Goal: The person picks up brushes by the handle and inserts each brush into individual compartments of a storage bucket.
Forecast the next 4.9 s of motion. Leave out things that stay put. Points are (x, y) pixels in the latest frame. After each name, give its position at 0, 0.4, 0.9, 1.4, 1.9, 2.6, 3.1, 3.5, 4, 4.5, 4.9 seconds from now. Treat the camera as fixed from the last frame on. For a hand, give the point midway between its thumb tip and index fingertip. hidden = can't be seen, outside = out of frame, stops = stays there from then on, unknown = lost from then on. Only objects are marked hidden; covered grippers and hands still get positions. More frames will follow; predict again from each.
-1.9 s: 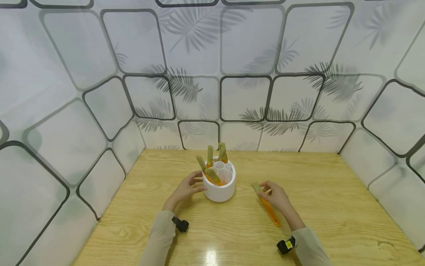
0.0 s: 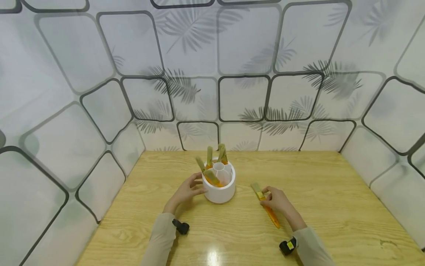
orange-handled paintbrush: (266, 205) (266, 206) (266, 205) (266, 205) (266, 202) (264, 198) (263, 196) (263, 195) (262, 193) (258, 190) (256, 186)
right hand: (261, 196) (261, 198) (262, 198) (262, 198) (262, 195) (260, 189) (260, 187) (261, 186) (259, 184) (256, 182) (254, 180)

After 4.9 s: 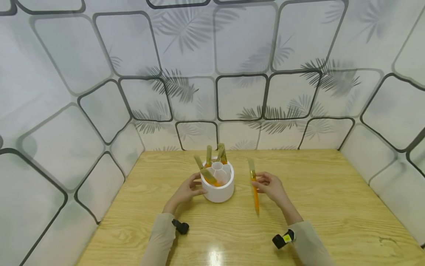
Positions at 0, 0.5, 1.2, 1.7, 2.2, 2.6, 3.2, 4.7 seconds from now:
orange-handled paintbrush: (254, 185) (251, 181) (247, 177) (246, 174) (245, 172) (244, 170) (242, 167) (241, 160)
right hand: (253, 179) (249, 174) (245, 170) (244, 168) (243, 166) (244, 165) (242, 163) (241, 157)

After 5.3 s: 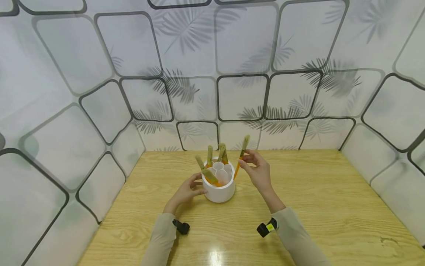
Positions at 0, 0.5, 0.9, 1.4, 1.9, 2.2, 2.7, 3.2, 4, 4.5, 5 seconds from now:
orange-handled paintbrush: (240, 158) (239, 158) (237, 159) (235, 161) (233, 163) (232, 165) (229, 172) (231, 174) (231, 178) stops
right hand: (241, 156) (239, 156) (237, 158) (235, 160) (233, 162) (232, 163) (231, 164) (235, 164) (239, 163) (244, 162) (250, 161)

